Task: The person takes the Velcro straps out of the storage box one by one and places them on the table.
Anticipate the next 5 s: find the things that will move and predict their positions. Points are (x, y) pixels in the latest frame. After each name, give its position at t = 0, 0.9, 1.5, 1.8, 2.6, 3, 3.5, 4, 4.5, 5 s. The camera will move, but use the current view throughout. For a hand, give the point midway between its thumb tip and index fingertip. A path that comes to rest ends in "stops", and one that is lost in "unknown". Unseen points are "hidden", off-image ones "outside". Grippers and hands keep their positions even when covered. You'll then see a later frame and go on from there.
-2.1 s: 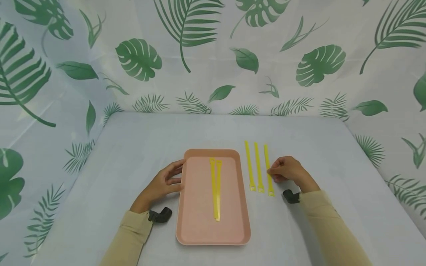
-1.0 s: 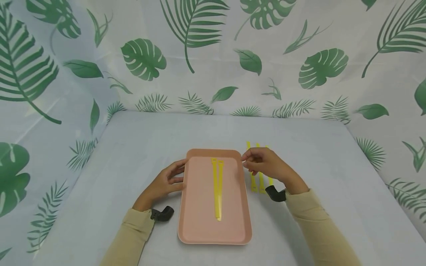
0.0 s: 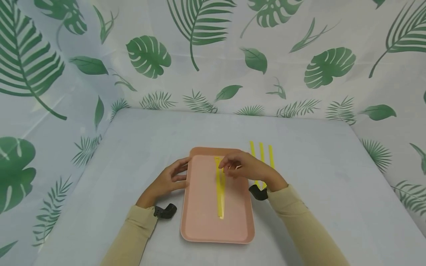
left hand: (199, 170) (199, 170) (198, 170) (198, 170) (198, 170) (198, 169) (198, 170) (199, 170) (202, 174) (207, 184)
right hand: (231, 171) (227, 186) (229, 188) (229, 191) (230, 186) (234, 184) (229, 184) (228, 187) (229, 184) (228, 182)

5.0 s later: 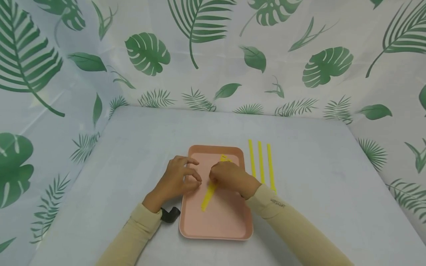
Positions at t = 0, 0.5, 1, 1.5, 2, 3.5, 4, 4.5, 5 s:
yellow Velcro strap: (214, 183) (211, 180) (206, 173) (204, 174) (204, 175) (230, 172) stops
yellow Velcro strap: (215, 185) (212, 181) (207, 170) (200, 167) (200, 168) (200, 181) (201, 180) (199, 183) (200, 185)
left hand: (206, 182) (209, 180) (211, 172) (207, 171) (207, 172) (207, 181) (208, 182) (207, 184) (200, 174)
right hand: (227, 180) (224, 177) (217, 168) (211, 169) (211, 177) (237, 172) stops

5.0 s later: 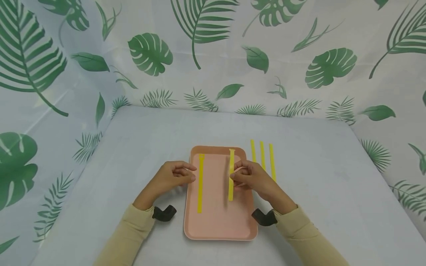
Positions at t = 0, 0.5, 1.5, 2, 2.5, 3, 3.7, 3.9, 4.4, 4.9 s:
yellow Velcro strap: (232, 174) (237, 172) (281, 169) (297, 157) (308, 155) (311, 176) (294, 172) (292, 173) (289, 172) (285, 174)
right hand: (238, 174) (243, 174) (278, 174) (293, 173) (300, 171) (305, 165) (291, 165) (290, 166) (288, 167) (278, 158)

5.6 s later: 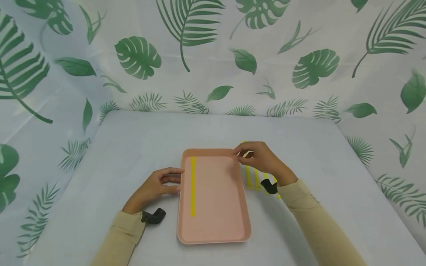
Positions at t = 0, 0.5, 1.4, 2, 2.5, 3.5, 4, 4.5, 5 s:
yellow Velcro strap: (193, 186) (193, 186) (193, 186) (195, 185) (204, 172) (225, 158) (228, 153) (259, 155) (280, 156)
right hand: (243, 157) (222, 164) (200, 179) (203, 178) (211, 169) (230, 158) (240, 153) (268, 154) (289, 155)

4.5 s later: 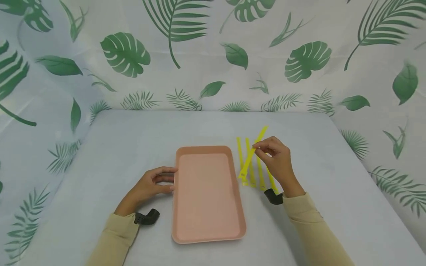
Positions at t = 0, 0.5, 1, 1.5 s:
yellow Velcro strap: (252, 151) (275, 152) (282, 152) (279, 165)
right hand: (261, 150) (282, 150) (288, 151) (285, 162)

